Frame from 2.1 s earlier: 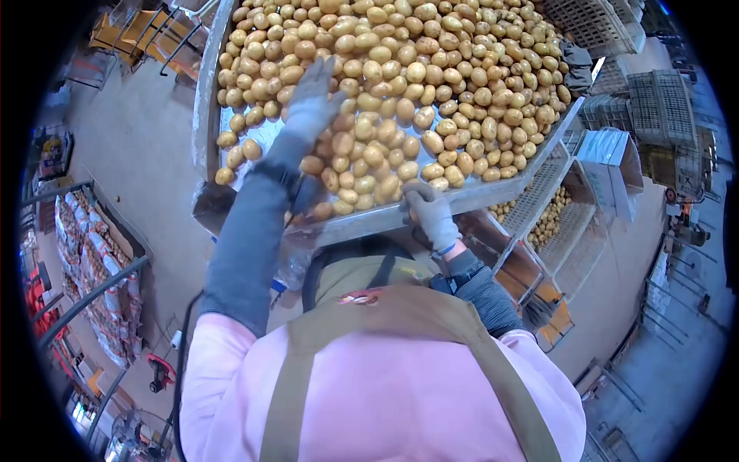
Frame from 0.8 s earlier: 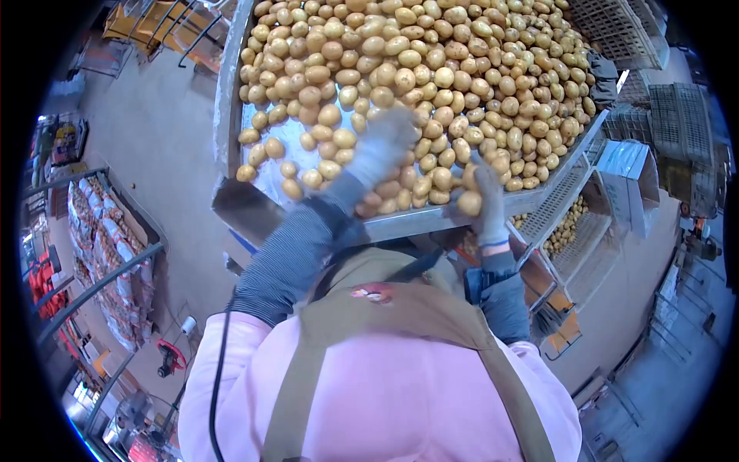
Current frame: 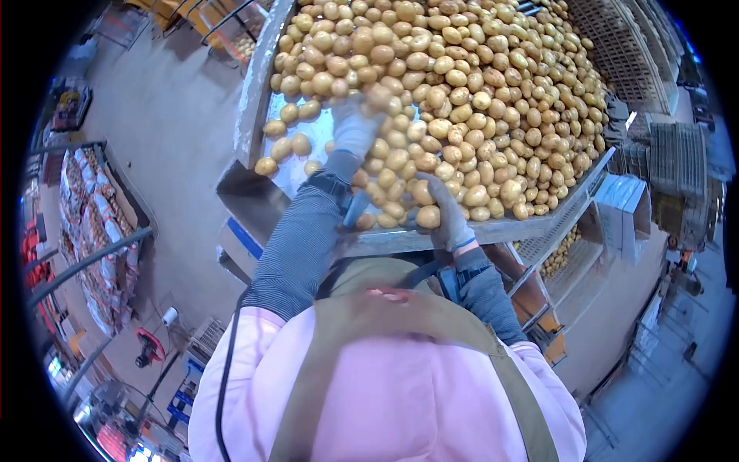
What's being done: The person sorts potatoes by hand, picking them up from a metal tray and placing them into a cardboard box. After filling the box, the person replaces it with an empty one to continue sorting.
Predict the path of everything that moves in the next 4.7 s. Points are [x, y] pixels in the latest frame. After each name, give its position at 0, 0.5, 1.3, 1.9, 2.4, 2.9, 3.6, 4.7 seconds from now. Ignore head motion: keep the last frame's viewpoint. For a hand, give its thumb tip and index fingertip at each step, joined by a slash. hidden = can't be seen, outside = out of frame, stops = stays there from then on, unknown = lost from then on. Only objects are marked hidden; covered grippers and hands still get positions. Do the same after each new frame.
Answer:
handful of large round potatoes: [426, 207] [432, 205] [450, 216] [473, 242] [533, 264] [663, 241] hidden hidden
oval yellow potato: hidden hidden hidden hidden [509, 205] [503, 174] [296, 218] hidden
left hand: [384, 116]/[363, 98] [351, 78]/[323, 65] [362, 92]/[364, 72] [447, 161]/[449, 144] [513, 218]/[512, 203] [506, 158]/[508, 159] [292, 210]/[293, 197] [302, 196]/[294, 181]
right hand: [433, 185]/[418, 178] [455, 181]/[426, 179] [471, 191]/[440, 188] [498, 220]/[471, 202] [539, 248]/[531, 235] [656, 236]/[654, 235] [442, 201]/[460, 168] [355, 162]/[357, 139]

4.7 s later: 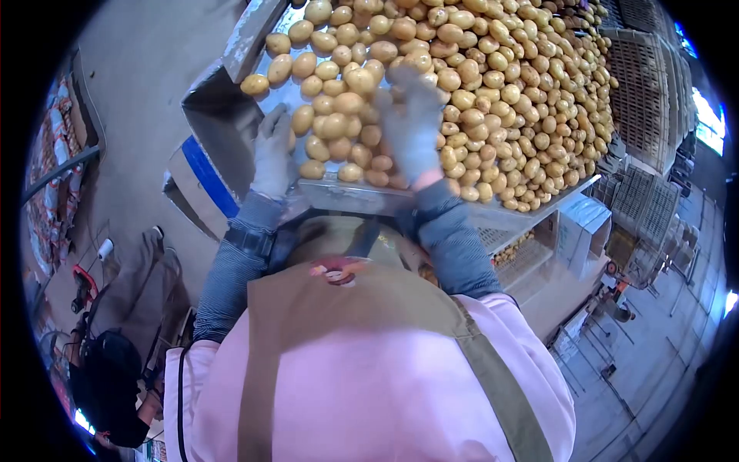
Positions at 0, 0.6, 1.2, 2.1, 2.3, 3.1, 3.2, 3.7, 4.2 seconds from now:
handful of small potatoes: hidden hidden hidden hidden hidden hidden hidden [446, 115] [458, 138]
left hand: [295, 129]/[289, 109] [304, 150]/[284, 117] [330, 163]/[312, 125] [254, 109]/[262, 103] [268, 97]/[262, 95] [329, 27]/[323, 20] [324, 19]/[316, 15] [415, 36]/[416, 21] [447, 65]/[447, 50]
right hand: [377, 107]/[390, 82] [348, 164]/[353, 133] [346, 155]/[337, 150] [337, 144]/[326, 132] [340, 72]/[335, 52] [349, 50]/[352, 42] [343, 58]/[345, 49] [469, 105]/[444, 105] [437, 140]/[437, 125]

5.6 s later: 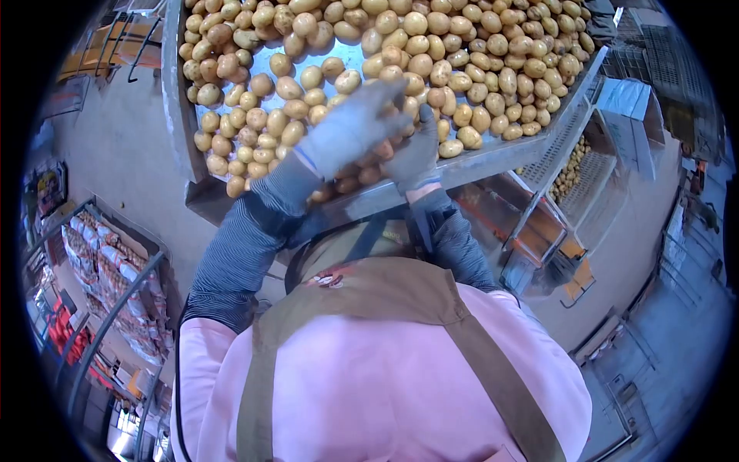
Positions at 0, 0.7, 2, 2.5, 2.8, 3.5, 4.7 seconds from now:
handful of small potatoes: [398, 125] [429, 136] [540, 226] hidden hidden hidden hidden
small yellow potato: hidden hidden hidden [499, 216] [572, 223] hidden hidden
left hand: [405, 114]/[400, 78] [410, 123]/[414, 103] [513, 131]/[519, 132] [494, 210]/[494, 199] [440, 201]/[445, 184] [243, 200]/[241, 187] [244, 128]/[231, 117]
right hand: [408, 114]/[390, 98] [458, 124]/[436, 100] [550, 239]/[553, 234] [531, 232]/[529, 219] [562, 222]/[564, 215] [287, 182]/[264, 160] [298, 130]/[280, 142]

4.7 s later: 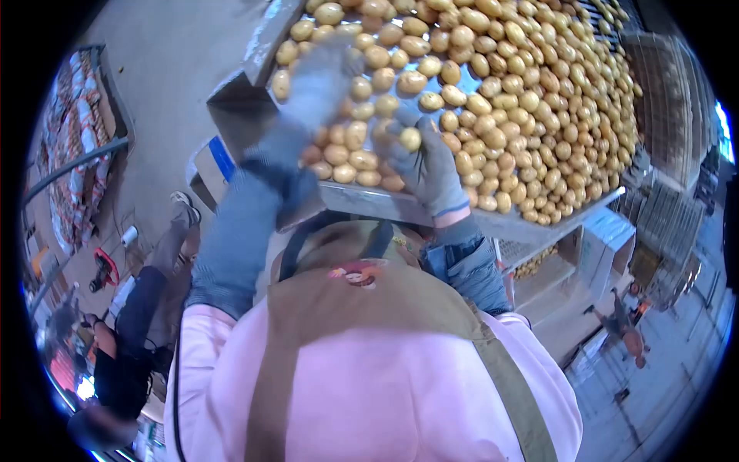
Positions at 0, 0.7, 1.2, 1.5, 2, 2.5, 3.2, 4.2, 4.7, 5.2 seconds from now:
small greenish potato: [410, 140] [452, 204] [501, 304] hidden hidden hidden hidden hidden hidden hidden
small yellow potato: hidden hidden hidden hidden hidden hidden [478, 169] [482, 209] hidden hidden
large round potato: hidden hidden hidden hidden hidden hidden hidden [377, 156] [424, 139] hidden
left hand: [362, 73]/[353, 54] [411, 69]/[404, 60] [383, 95]/[392, 79] [383, 88]/[378, 69] [355, 129]/[361, 107] [339, 143]/[339, 124] [484, 178]/[480, 157] [380, 123]/[391, 144] [412, 117]/[427, 114] [187, 185]/[192, 179]
right hand: [426, 119]/[394, 113] [458, 194]/[449, 189] [512, 296]/[512, 293] [490, 180]/[522, 170] [448, 144]/[449, 139] [518, 255]/[522, 251] [505, 193]/[507, 181] [499, 199]/[491, 191] [519, 269]/[521, 262] [442, 175]/[455, 152]

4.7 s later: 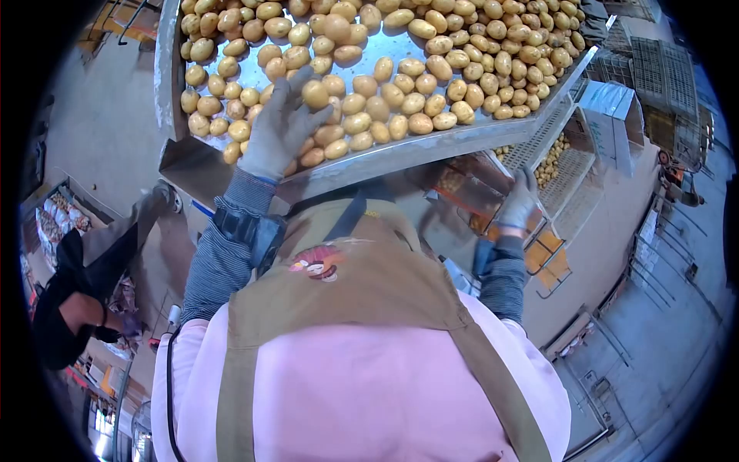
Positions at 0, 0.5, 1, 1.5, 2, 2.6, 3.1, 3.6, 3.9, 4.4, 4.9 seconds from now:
pair of small potatoes: hidden hidden hidden hidden hidden hidden [376, 168] [497, 210] hidden hidden hidden
left hand: [284, 85]/[307, 72] [173, 246]/[178, 239] [222, 188]/[212, 175] [244, 179]/[234, 154] [212, 189]/[217, 181] [264, 143]/[251, 135] [322, 126]/[318, 107] [333, 81]/[337, 59] [219, 156]/[221, 147] [213, 153]/[208, 136] [222, 140]/[211, 132]
right hand: [516, 174]/[516, 166] [372, 117]/[371, 88] [312, 116]/[317, 117] [253, 94]/[249, 92] [247, 162]/[244, 157] [302, 101]/[301, 74] [384, 154]/[368, 146] [529, 197]/[529, 196] [453, 145]/[474, 123] [266, 152]/[245, 122] [292, 153]/[274, 125]

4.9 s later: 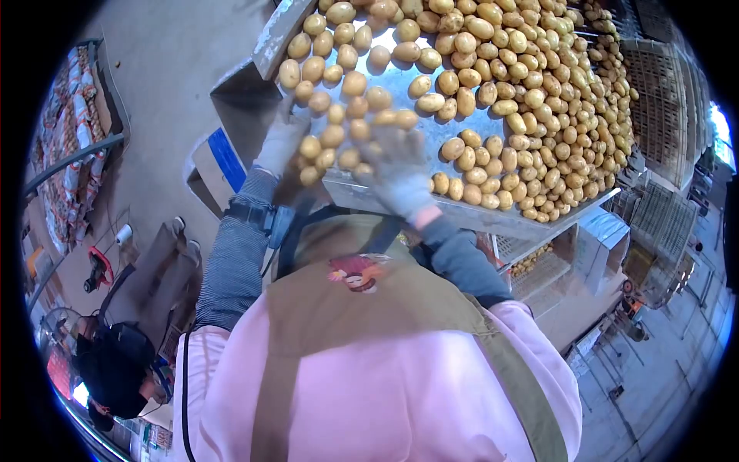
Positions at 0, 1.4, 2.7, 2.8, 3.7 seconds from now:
left hand: [305, 109]/[294, 92] [322, 112]/[323, 94] [365, 146]/[367, 130] [375, 138]/[375, 119] [419, 169]/[418, 157]
right hand: [372, 165]/[374, 132] [455, 165]/[471, 136] [423, 146]/[434, 128] [457, 165]/[470, 151] [512, 263]/[516, 259]

